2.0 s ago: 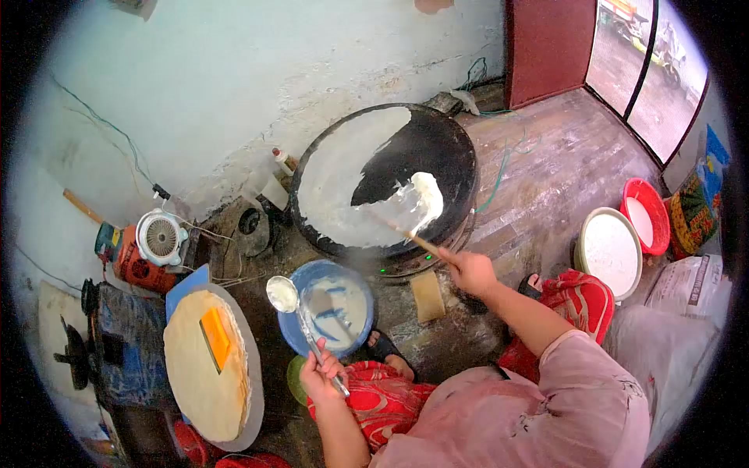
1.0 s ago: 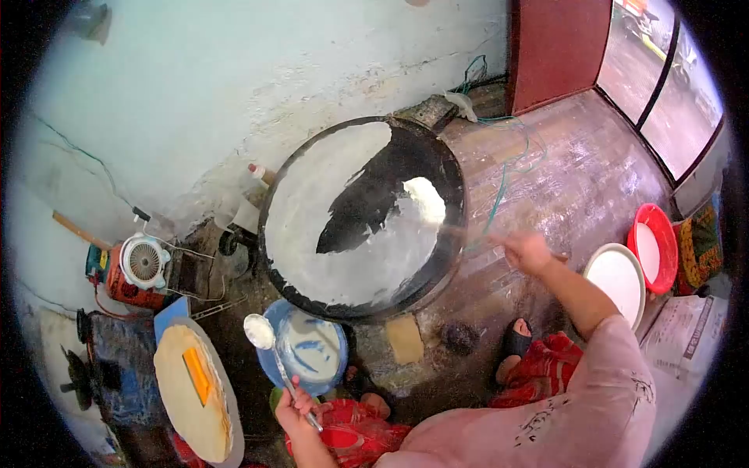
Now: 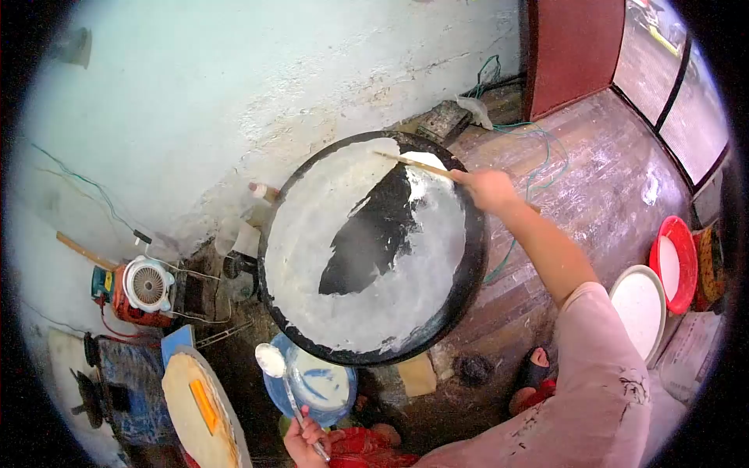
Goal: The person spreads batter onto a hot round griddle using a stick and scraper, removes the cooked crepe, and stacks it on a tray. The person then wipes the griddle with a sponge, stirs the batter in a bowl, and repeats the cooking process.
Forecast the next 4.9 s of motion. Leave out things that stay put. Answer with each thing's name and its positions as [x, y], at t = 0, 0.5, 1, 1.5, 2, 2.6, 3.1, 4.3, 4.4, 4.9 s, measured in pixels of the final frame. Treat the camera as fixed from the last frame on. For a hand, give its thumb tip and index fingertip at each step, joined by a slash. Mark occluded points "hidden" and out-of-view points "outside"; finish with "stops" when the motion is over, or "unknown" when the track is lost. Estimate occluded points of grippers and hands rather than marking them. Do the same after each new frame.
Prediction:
long wooden spreading stick: [442, 172] [423, 157] [435, 202] [474, 219] [405, 264] [377, 291] [355, 344] [427, 302] [450, 273] [470, 248]
metal ladle: [290, 395] [288, 388] [286, 402] [286, 408] [280, 417] [280, 421] [280, 425] [282, 422] stops
left hand: [291, 419]/[302, 424] [292, 418]/[301, 424] [292, 428]/[301, 432] [291, 433]/[302, 424] [287, 440]/[296, 433] stops
right hand: [476, 187]/[459, 174] [453, 174]/[437, 163] [462, 211]/[456, 209] [481, 236]/[476, 229] [428, 272]/[424, 260] [401, 295]/[397, 285] [390, 362]/[370, 348] [450, 330]/[440, 311] [472, 306]/[466, 281] [488, 258]/[481, 239]

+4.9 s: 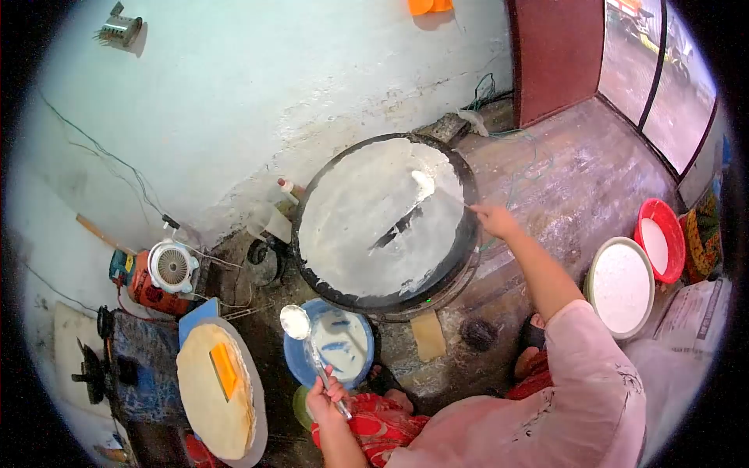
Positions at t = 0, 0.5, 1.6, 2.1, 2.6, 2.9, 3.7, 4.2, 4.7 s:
long wooden spreading stick: [467, 207] [459, 236] [411, 287] [398, 302] [385, 356] [407, 327] [398, 382] [456, 334] [434, 338]
metal ladle: [314, 356] [315, 358] [344, 340] [362, 308] [271, 335] [267, 372] [324, 377] stops
left hand: [314, 376]/[327, 367] [316, 378]/[330, 370] [345, 359]/[355, 356] [370, 318]/[378, 323] [273, 367]/[285, 348] [268, 393]/[280, 383] [310, 391]/[315, 394] [291, 353]/[299, 340] [320, 344]/[330, 335]
right hand: [480, 213]/[475, 201] [481, 242]/[476, 238] [429, 298]/[426, 291] [408, 317]/[405, 310] [400, 355]/[395, 345] [421, 332]/[416, 330] [434, 385]/[432, 373] [471, 362]/[471, 341] [461, 367]/[456, 351]

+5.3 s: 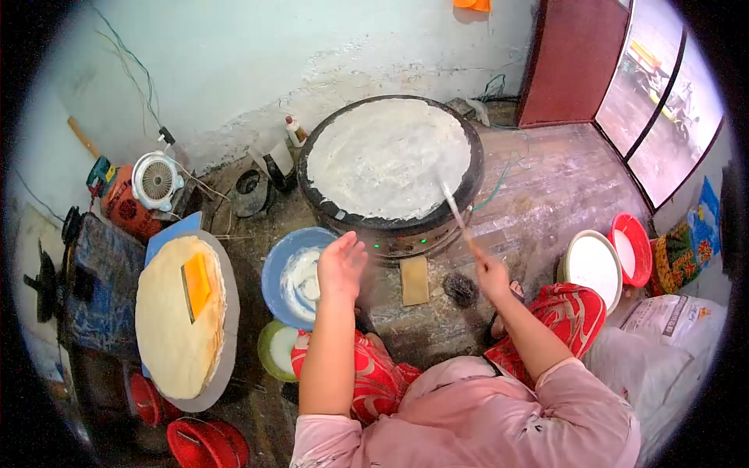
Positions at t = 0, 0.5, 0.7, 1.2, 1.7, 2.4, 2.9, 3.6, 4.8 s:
long wooden spreading stick: [465, 232] [429, 218] [433, 188] [425, 172] [441, 169] [408, 169] [363, 160] [357, 172] [428, 167]
left hand: [343, 239]/[350, 235] [345, 241]/[349, 233] [351, 237]/[353, 230] [359, 227]/[361, 222] [359, 227]/[364, 222] [366, 231]/[371, 224] [374, 232]/[377, 223] [362, 219]/[369, 212] [376, 228]/[380, 219]
right hand: [477, 267]/[477, 256] [450, 266]/[453, 230] [450, 228]/[448, 205] [437, 191]/[433, 186] [452, 188]/[447, 181] [430, 186]/[424, 179] [377, 172]/[369, 168] [383, 178]/[377, 173] [445, 198]/[441, 187]

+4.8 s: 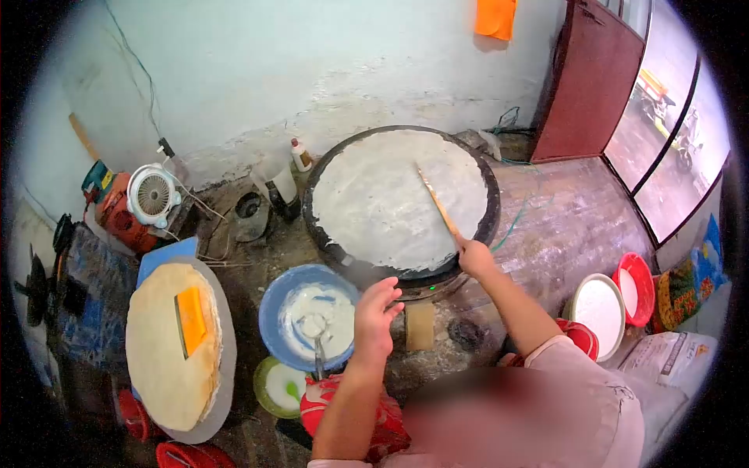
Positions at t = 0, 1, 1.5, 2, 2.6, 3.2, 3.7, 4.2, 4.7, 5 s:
long wooden spreading stick: [445, 215] [468, 265] [481, 275] [372, 309] [305, 368] [293, 367] [300, 374] [301, 370] [302, 367] [295, 371]
green plastic brush: [296, 395] [296, 395] [296, 395] hidden hidden hidden hidden hidden [294, 403] [319, 404]
left hand: [392, 293]/[396, 282] [395, 294]/[400, 285] [395, 299]/[399, 289] [243, 361]/[231, 340] [316, 412]/[308, 413] [316, 419]/[321, 419] [317, 413]/[314, 414] [310, 416]/[309, 418] [297, 427]/[300, 431] [318, 416]/[323, 418]
right hand: [461, 250]/[457, 237] [485, 321]/[486, 300] [495, 322]/[494, 308] [439, 357]/[424, 333] [320, 363]/[320, 358] [309, 364]/[311, 359] [317, 368]/[318, 362] [319, 360]/[316, 356] [314, 364]/[315, 364] [313, 366]/[306, 365]

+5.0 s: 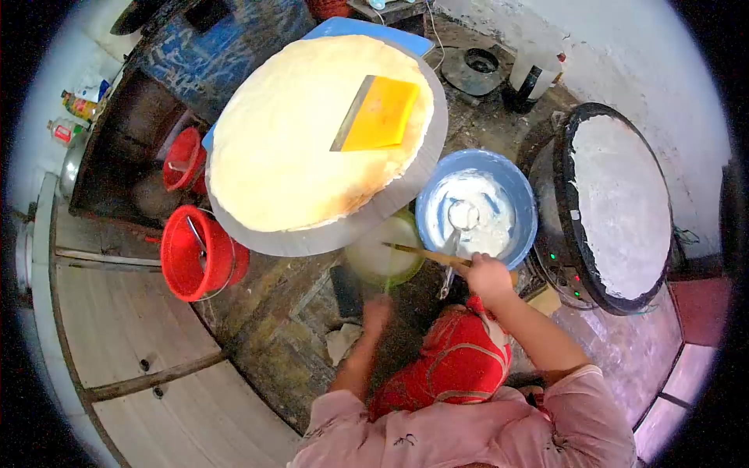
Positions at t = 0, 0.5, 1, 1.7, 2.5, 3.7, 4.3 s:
long wooden spreading stick: [439, 257] [513, 233] [507, 243] stops
orange scraper with metal blade: [377, 115] [377, 115] [379, 115] [502, 179] [664, 290] [673, 266] [673, 269]
green plastic brush: [387, 281] [386, 260] [389, 268] stops
left hand: [386, 298]/[386, 301] [408, 288]/[400, 270] [393, 161]/[387, 138] [520, 241]/[533, 225] [565, 359]/[572, 328] [586, 347]/[593, 319] [590, 350]/[595, 323]
right hand: [471, 274]/[460, 266] [516, 270]/[523, 250] [505, 326]/[508, 313] [589, 342]/[614, 321] [676, 297]/[683, 298] [683, 270]/[688, 271] [684, 276]/[689, 275]

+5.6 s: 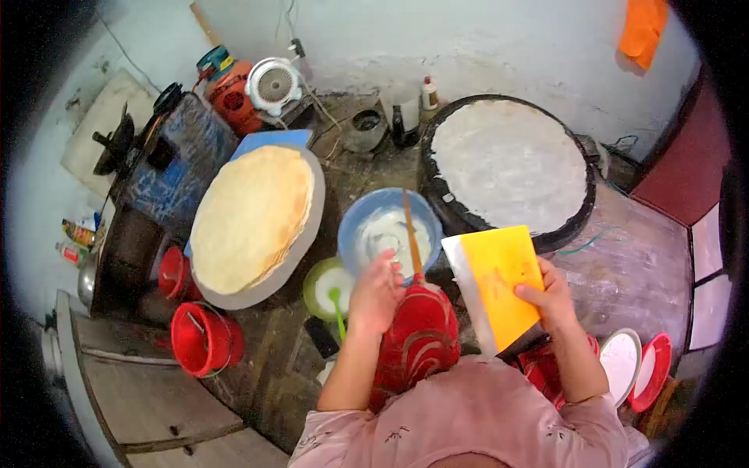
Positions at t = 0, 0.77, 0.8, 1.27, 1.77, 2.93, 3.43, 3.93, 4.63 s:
orange scraper with metal blade: [496, 285] [479, 293] [480, 293] [523, 276] [599, 218] hidden hidden hidden [586, 197]
left hand: [384, 264]/[390, 253] [332, 270]/[334, 264] [328, 270]/[330, 264] [332, 276]/[331, 275] [408, 264]/[408, 262] unknown
right hand: [516, 289]/[518, 261] [495, 294]/[499, 269] [495, 294]/[499, 270] [540, 276]/[545, 257] [604, 215]/[616, 211] unknown

